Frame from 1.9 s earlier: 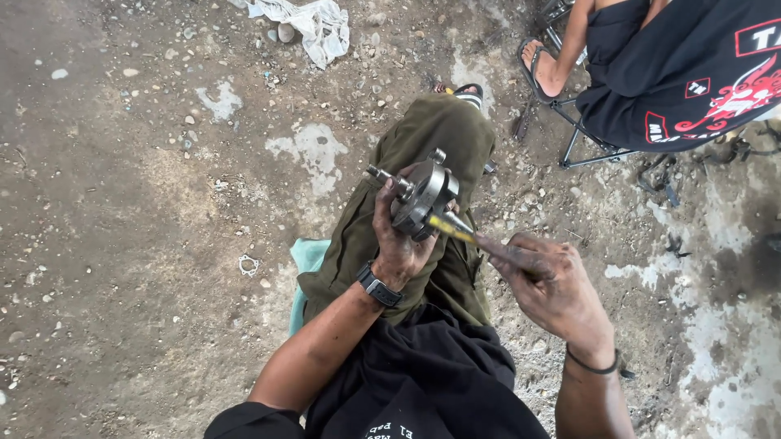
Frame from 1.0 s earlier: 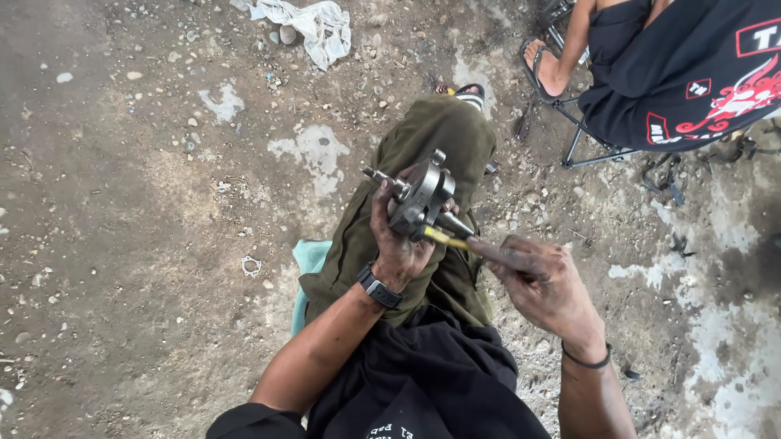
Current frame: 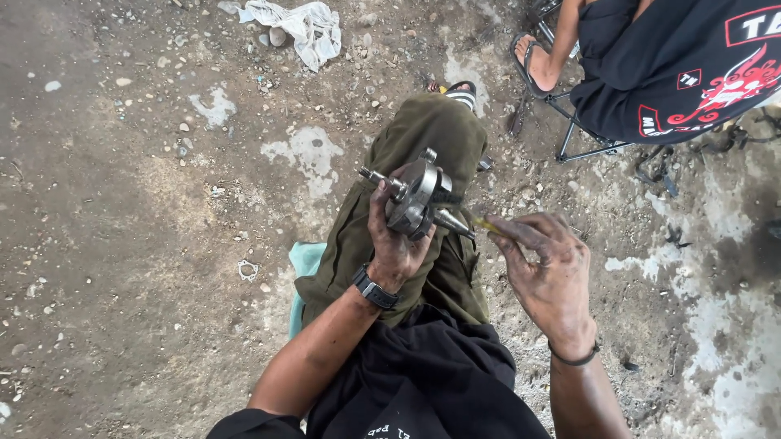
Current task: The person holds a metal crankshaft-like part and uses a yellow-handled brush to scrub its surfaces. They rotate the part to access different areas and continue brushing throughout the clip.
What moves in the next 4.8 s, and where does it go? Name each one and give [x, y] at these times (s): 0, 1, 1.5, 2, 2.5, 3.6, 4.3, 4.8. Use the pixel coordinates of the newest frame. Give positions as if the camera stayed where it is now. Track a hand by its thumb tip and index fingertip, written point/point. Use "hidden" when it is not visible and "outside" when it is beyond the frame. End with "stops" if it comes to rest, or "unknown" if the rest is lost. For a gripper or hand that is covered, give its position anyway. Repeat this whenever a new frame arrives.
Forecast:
yellow-handled brush: [494, 228] [481, 237] [506, 223] [464, 260] [483, 253] [479, 241] [488, 222] [487, 224]
right hand: [495, 237]/[489, 221] [499, 246]/[495, 227] [524, 237]/[515, 219] [483, 264]/[477, 255] [494, 268]/[477, 253] [496, 249]/[489, 240] [499, 244]/[494, 247] [496, 248]/[488, 243]

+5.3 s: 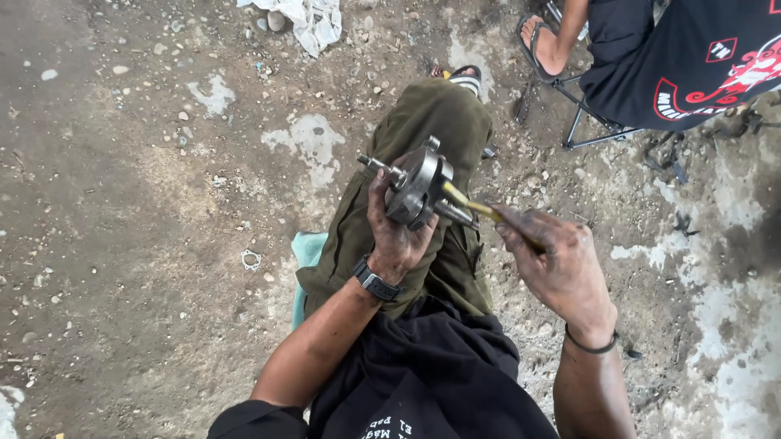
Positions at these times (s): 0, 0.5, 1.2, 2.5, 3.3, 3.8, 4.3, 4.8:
yellow-handled brush: [492, 213] [484, 226] [479, 235] [474, 237] [480, 235] [481, 235] [487, 220] [479, 230]
right hand: [502, 239]/[491, 224] [500, 246]/[487, 226] [498, 242]/[481, 226] [493, 246]/[477, 231] [495, 243]/[481, 227] [499, 242]/[485, 226] [500, 239]/[483, 220] [495, 243]/[482, 227]

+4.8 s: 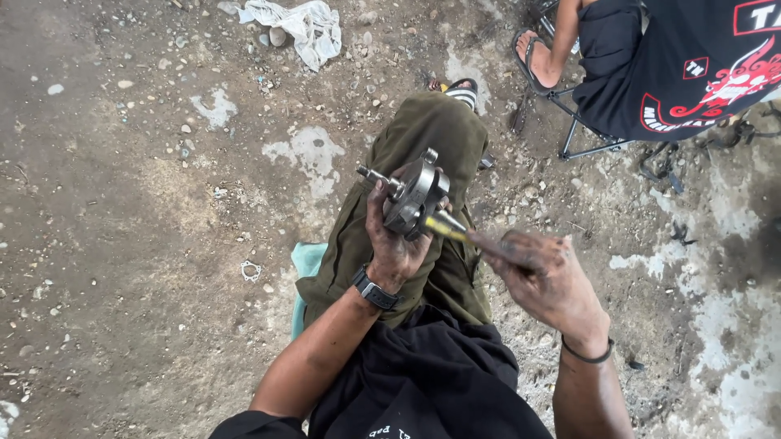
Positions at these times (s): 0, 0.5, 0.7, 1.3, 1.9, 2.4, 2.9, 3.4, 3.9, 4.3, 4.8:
yellow-handled brush: [476, 241] [479, 237] [486, 225] [479, 232] [473, 245] [475, 242] [480, 233] [477, 238] [476, 241] [482, 234] [483, 236]

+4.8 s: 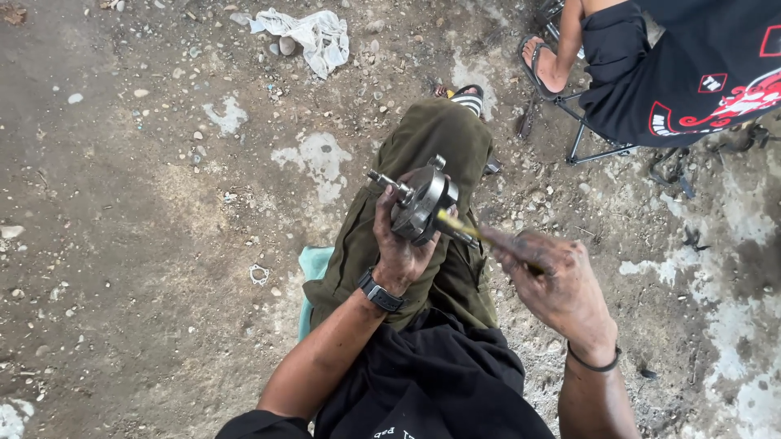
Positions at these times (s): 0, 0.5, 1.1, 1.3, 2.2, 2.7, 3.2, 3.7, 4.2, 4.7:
right hand: [496, 253]/[485, 239] [501, 253]/[487, 239] [492, 255]/[477, 238] [502, 246]/[489, 228] [494, 244]/[486, 229] [485, 256]/[465, 238] [490, 251]/[476, 242] [490, 251]/[472, 239] [483, 247]/[469, 228] [479, 256]/[469, 248]

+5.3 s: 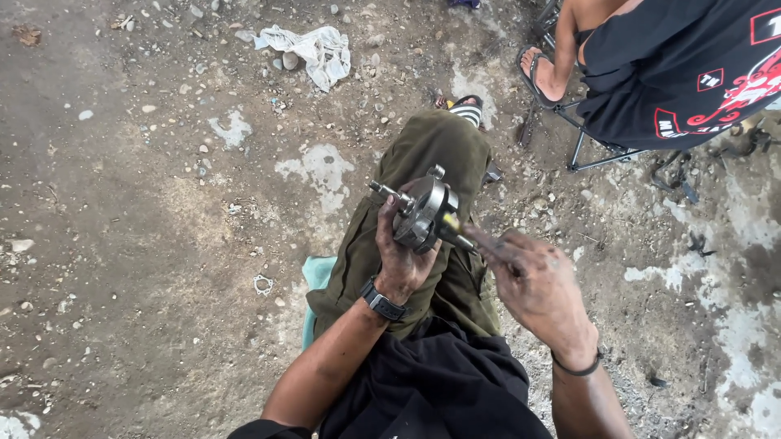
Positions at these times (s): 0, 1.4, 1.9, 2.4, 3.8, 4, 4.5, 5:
yellow-handled brush: [481, 243] [477, 261] [473, 257] [472, 250] [483, 237] [475, 254] [471, 256] [471, 250]

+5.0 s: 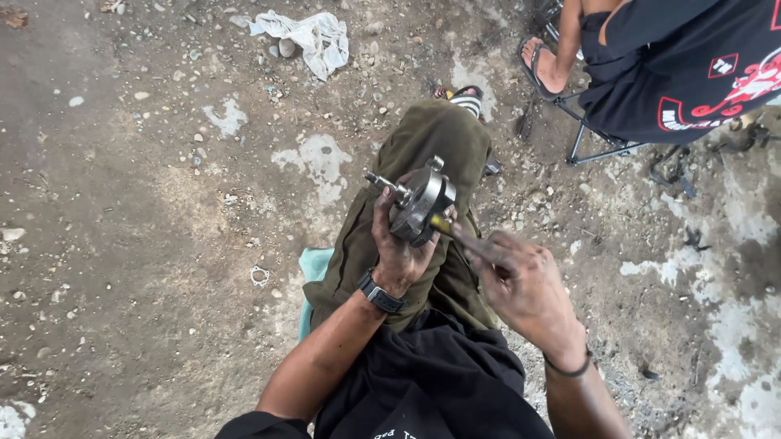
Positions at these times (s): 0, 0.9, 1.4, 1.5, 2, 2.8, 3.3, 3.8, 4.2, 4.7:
yellow-handled brush: [470, 243] [474, 238] [481, 226] [472, 240] [493, 218] [483, 225] [484, 222] [488, 224] [475, 241] [476, 234]
right hand: [483, 248]/[472, 241] [482, 248]/[484, 243] [488, 238]/[490, 236] [482, 245]/[480, 244] [494, 234]/[501, 234] [486, 243]/[491, 243] [488, 235]/[498, 236] [489, 238]/[496, 239] [482, 252]/[487, 253] [479, 250]/[485, 252]

